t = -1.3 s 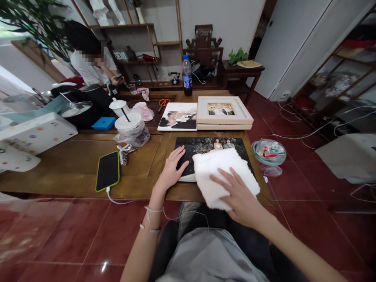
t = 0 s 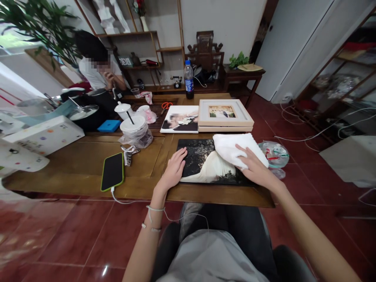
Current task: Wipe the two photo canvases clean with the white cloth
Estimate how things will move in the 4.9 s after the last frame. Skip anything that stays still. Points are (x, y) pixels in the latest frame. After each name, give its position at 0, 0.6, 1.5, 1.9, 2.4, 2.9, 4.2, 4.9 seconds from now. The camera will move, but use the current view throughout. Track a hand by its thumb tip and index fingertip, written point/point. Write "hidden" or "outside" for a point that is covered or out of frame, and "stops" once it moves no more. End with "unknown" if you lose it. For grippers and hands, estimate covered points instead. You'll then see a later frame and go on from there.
white cloth: (239, 150) (225, 172) (232, 173) (232, 143) (220, 177) (218, 142) (208, 177) (200, 143)
right hand: (244, 168)/(232, 162) (238, 198)/(221, 196) (243, 199)/(227, 198) (231, 159)/(220, 152) (222, 201)/(209, 198) (215, 156)/(205, 149) (213, 203)/(199, 201) (195, 155)/(187, 147)

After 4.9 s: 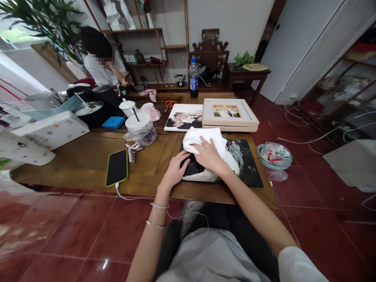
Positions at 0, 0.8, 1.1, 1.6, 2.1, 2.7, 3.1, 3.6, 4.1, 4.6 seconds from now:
white cloth: (204, 143) (230, 152) (216, 158) (247, 159) (217, 169) (242, 181) (237, 156) (234, 153) (232, 158) (230, 148)
right hand: (199, 154)/(191, 146) (222, 168)/(213, 158) (214, 178)/(202, 172) (239, 173)/(230, 164) (217, 193)/(204, 187) (245, 208)/(233, 207) (242, 174)/(233, 173) (240, 173)/(228, 170) (238, 177)/(232, 178) (232, 165)/(221, 162)

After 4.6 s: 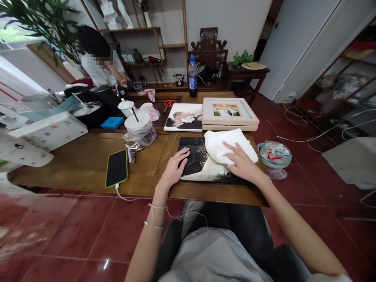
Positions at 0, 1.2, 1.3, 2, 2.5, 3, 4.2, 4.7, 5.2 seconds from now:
white cloth: (230, 146) (228, 174) (230, 181) (220, 141) (227, 174) (218, 141) (217, 152) (238, 161) (211, 177)
right hand: (232, 164)/(222, 161) (238, 202)/(222, 201) (243, 212)/(226, 212) (220, 158)/(210, 155) (238, 201)/(222, 201) (215, 156)/(207, 152) (212, 170)/(202, 164) (230, 179)/(222, 173) (213, 205)/(200, 203)

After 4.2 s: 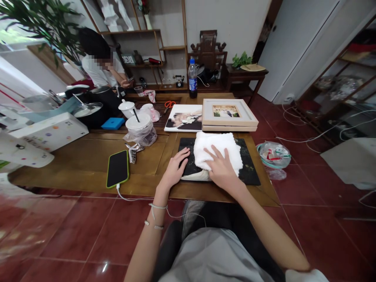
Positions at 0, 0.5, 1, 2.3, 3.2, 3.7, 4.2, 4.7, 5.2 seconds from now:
white cloth: (217, 152) (237, 161) (211, 177) (243, 144) (220, 155) (249, 160) (210, 169) (255, 170) (212, 175)
right hand: (213, 170)/(203, 164) (231, 179)/(222, 173) (214, 205)/(200, 203) (242, 155)/(232, 147) (219, 174)/(208, 166) (244, 175)/(234, 167) (202, 188)/(192, 181) (249, 186)/(237, 175) (204, 198)/(193, 190)

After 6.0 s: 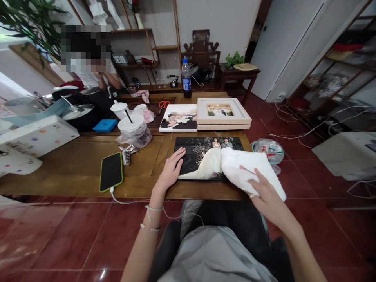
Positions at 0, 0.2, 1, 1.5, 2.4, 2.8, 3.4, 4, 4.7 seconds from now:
white cloth: (252, 172) (247, 184) (234, 144) (236, 171) (226, 145) (226, 177) (221, 137) (222, 172) (217, 146)
right hand: (254, 194)/(242, 188) (257, 210)/(245, 208) (232, 153)/(227, 151) (250, 195)/(233, 193) (229, 162)/(216, 158) (243, 203)/(223, 202) (222, 151)/(211, 146) (233, 198)/(214, 194) (217, 162)/(206, 157)

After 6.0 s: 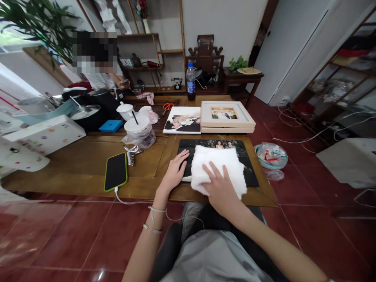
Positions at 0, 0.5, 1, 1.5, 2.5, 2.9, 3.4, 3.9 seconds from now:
white cloth: (218, 170) (238, 161) (220, 176) (241, 160) (225, 150) (242, 149) (250, 183) (236, 156)
right hand: (211, 188)/(201, 185) (229, 176)/(219, 167) (221, 201)/(207, 192) (234, 167)/(226, 157) (219, 153)/(213, 146) (235, 151)/(229, 145) (260, 206)/(246, 203) (236, 165)/(233, 164)

